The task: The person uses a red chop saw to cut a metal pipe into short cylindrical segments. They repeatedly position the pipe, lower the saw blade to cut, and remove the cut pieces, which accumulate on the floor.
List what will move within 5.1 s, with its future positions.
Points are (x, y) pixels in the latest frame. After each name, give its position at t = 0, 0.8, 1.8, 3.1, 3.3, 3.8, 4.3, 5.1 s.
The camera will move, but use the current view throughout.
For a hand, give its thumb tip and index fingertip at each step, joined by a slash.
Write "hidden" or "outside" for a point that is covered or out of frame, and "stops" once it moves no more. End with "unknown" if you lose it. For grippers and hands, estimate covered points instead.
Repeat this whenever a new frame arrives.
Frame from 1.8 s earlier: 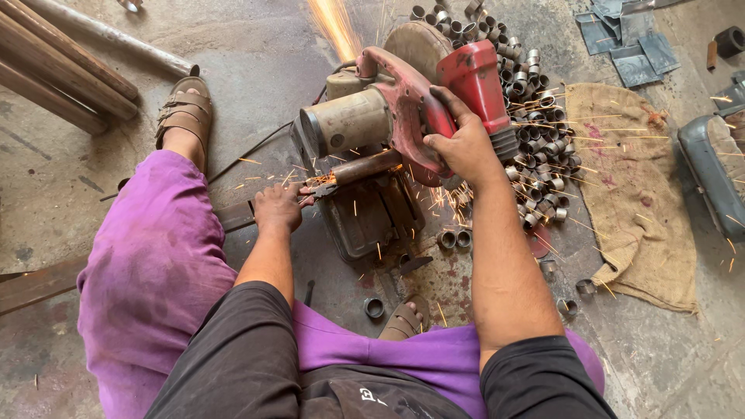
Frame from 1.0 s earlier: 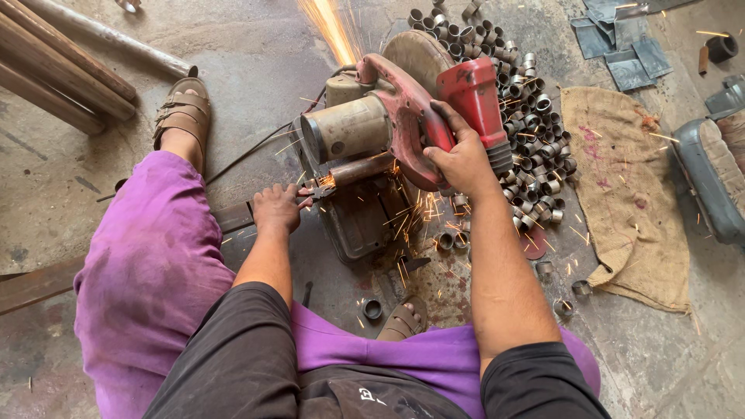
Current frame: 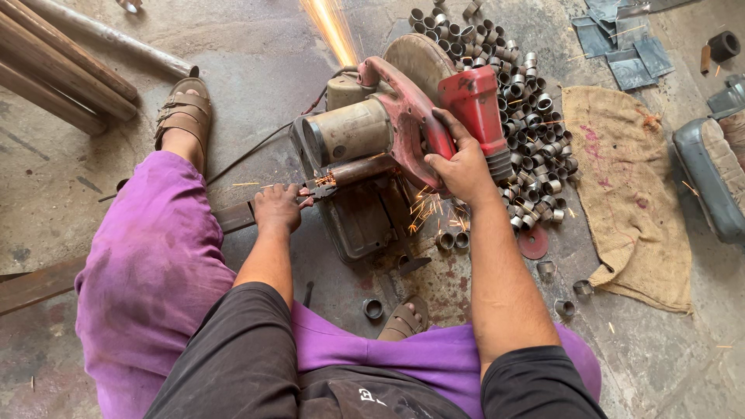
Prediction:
red chop saw: (402, 123) (402, 124) (397, 79) (395, 77) (394, 78) (393, 76) (393, 77) (392, 86)
short rusty metal pipe: (363, 169) (363, 168) (372, 167) (377, 162) stops
left hand: (304, 203)/(292, 190) (301, 200)/(293, 188) (305, 201)/(295, 189) (316, 197)/(309, 185) (310, 199)/(305, 183) (301, 206)/(301, 182) (314, 195)/(306, 180) (309, 200)/(310, 183)
right hand: (428, 160)/(433, 111) (429, 161)/(435, 114) (424, 52)/outside (420, 46)/(422, 0) (420, 48)/outside (420, 46)/outside (419, 49)/outside (416, 73)/(418, 10)

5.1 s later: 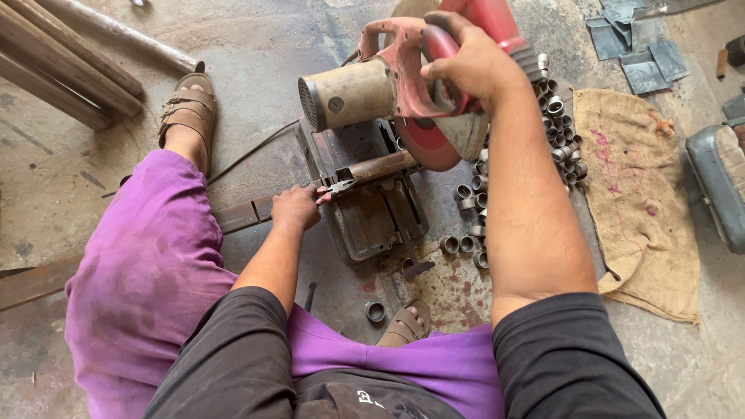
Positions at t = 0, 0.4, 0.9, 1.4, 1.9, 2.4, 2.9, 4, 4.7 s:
red chop saw: (403, 91) (404, 99) (405, 100) (405, 101) (404, 103) (407, 105) (405, 108) (408, 113) (409, 117)
right hand: (427, 78)/(430, 16) (430, 99)/(430, 42) (430, 99)/(430, 43) (431, 101)/(431, 46) (429, 102)/(431, 47) (430, 106)/(432, 52) (429, 114)/(431, 62) (432, 132)/(437, 79) (429, 143)/(438, 92)

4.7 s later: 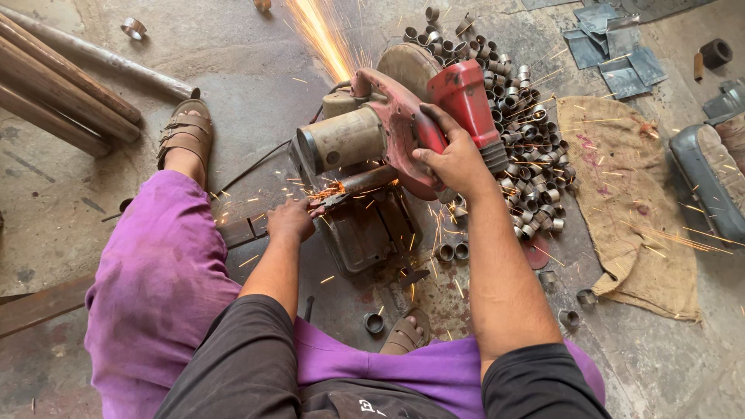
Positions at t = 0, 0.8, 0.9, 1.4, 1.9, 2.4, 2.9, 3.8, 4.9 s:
red chop saw: (396, 132) (396, 136) (395, 137) (398, 139) (398, 140) (398, 141) (400, 142) (396, 100) (392, 102)
left hand: (319, 211)/(309, 202) (313, 214)/(308, 204) (315, 213)/(307, 204) (313, 215)/(311, 203) (313, 214)/(311, 202) (311, 217)/(313, 201) (307, 219)/(314, 203) (304, 220)/(309, 201) (314, 212)/(313, 198)
right hand: (416, 156)/(423, 107) (420, 166)/(424, 118) (420, 166)/(424, 119) (421, 171)/(426, 125) (420, 173)/(425, 127) (421, 176)/(427, 132) (423, 179)/(428, 135) (409, 65)/(409, 18) (407, 62)/(406, 27)

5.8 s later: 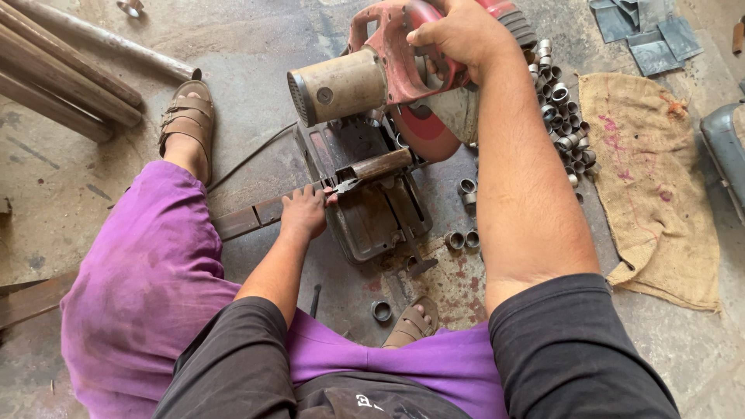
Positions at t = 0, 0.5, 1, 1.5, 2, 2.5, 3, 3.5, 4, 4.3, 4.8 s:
red chop saw: (393, 81) (395, 79) (394, 75) (391, 74) (393, 74) (394, 75) (393, 76) (396, 87) (395, 91) stops
short rusty metal pipe: (382, 164) (372, 156) (349, 136) (368, 142) (384, 164) (390, 163) (390, 161) (386, 162) stops
red-handled pliers: (338, 190) (329, 187) (319, 168) (329, 171) (338, 188) (345, 186) stops
left hand: (325, 203)/(320, 194) (308, 206)/(314, 193) (301, 195)/(301, 179) (317, 185)/(313, 177) (318, 202)/(319, 195) (323, 203)/(325, 197) (328, 200)/(330, 192) (340, 190)/(330, 192) stops
right hand: (414, 40)/(416, 6) (415, 36)/(424, 28) (413, 31)/(420, 24) (412, 22)/(419, 27) (410, 22)/(418, 24) (408, 24)/(417, 27) (410, 25)/(415, 26) (413, 61)/(419, 29) (414, 80)/(413, 22) (414, 89)/(414, 31) (413, 90)/(415, 33)

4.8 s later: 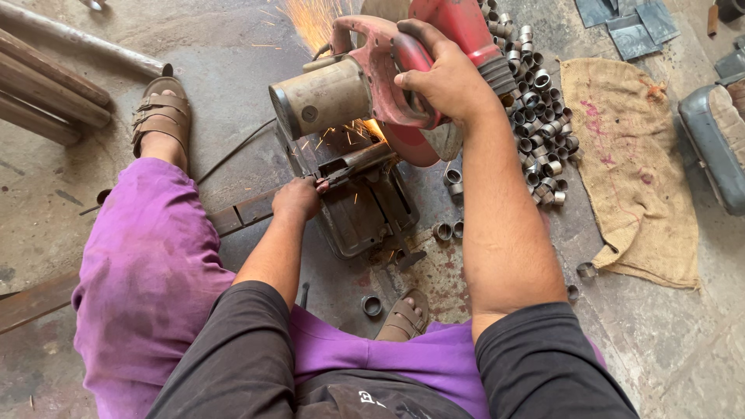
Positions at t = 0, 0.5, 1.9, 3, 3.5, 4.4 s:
red chop saw: (382, 91) (384, 91) (385, 94) (387, 100) (389, 103) (391, 110)
right hand: (399, 84)/(400, 25) (401, 84)/(405, 26) (404, 92)/(406, 36) (407, 109)/(411, 53) (408, 117)/(413, 60) (413, 134)/(415, 78)

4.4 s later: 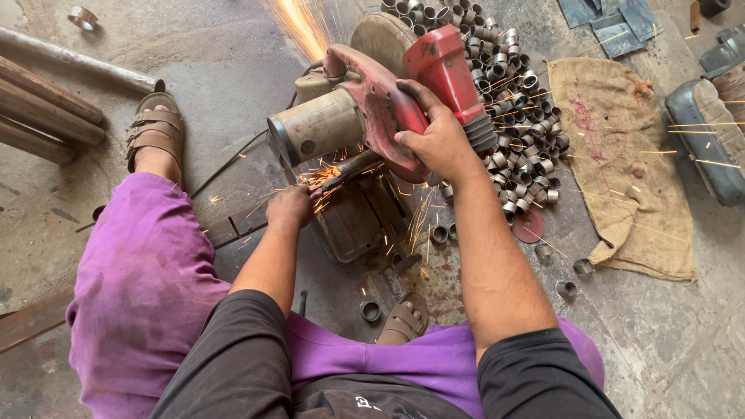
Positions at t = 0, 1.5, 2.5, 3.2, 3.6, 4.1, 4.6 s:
red chop saw: (377, 116) (381, 124) (382, 126) (383, 127) (382, 127) (384, 129) (377, 101)
right hand: (400, 140)/(400, 85) (403, 154)/(404, 104) (405, 161)/(406, 111) (406, 162)/(409, 114) (406, 161)/(408, 113) (408, 166)/(410, 119) (407, 105)/(400, 51)

